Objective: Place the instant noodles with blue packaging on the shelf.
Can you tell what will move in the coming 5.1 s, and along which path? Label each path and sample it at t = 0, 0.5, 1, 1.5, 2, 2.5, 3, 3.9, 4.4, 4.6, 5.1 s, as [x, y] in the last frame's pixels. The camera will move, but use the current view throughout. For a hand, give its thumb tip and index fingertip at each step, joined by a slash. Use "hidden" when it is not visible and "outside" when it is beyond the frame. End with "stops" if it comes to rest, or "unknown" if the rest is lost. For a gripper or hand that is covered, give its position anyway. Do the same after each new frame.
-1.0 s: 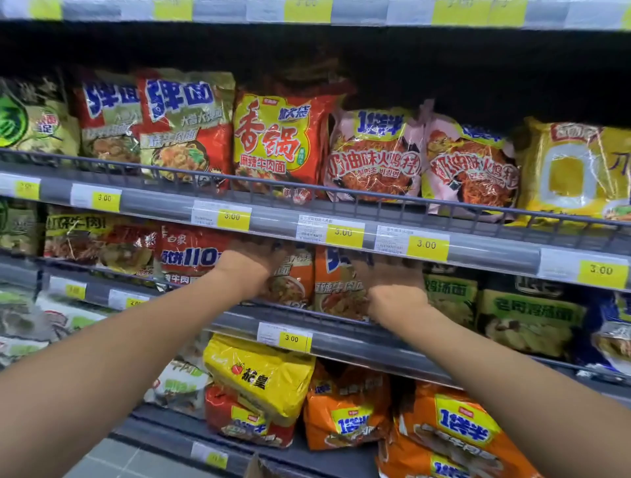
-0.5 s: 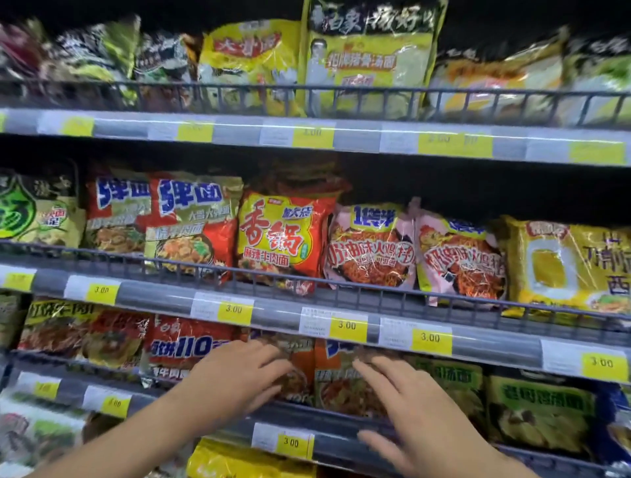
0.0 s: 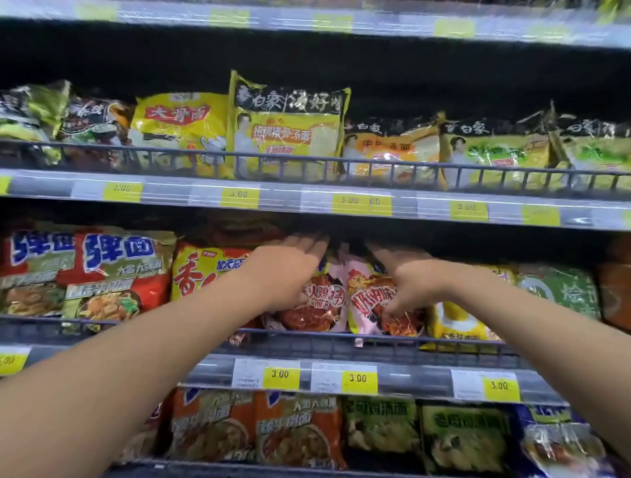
left hand: [311, 293]/[328, 230] [313, 313]/[316, 254] [401, 326]/[401, 244] [434, 315]/[423, 241] [488, 335]/[501, 255] [392, 279]/[367, 225] [342, 327]/[338, 255] [343, 306]/[352, 264] [315, 324]/[334, 257] [317, 327]/[333, 256] [408, 333]/[423, 262]
right hand: [381, 313]/[374, 249] [371, 316]/[361, 250] [493, 336]/[521, 306] [511, 291]/[498, 233] [559, 334]/[532, 259] [487, 297]/[476, 252] [362, 314]/[366, 252] [386, 316]/[383, 249] [440, 336]/[425, 252] [440, 334]/[434, 252] [475, 340]/[455, 256]

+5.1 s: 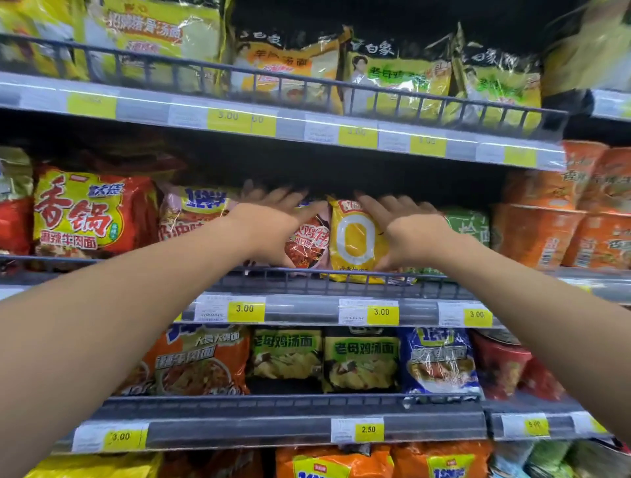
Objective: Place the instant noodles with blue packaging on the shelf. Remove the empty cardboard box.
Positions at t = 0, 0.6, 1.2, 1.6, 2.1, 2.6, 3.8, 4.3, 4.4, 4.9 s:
left hand: [303, 267]/[325, 197] [298, 239]/[317, 181] [287, 339]/[303, 285] outside outside outside unknown
right hand: [369, 274]/[359, 193] [379, 269]/[377, 195] [328, 341]/[327, 269] outside outside outside outside outside outside outside

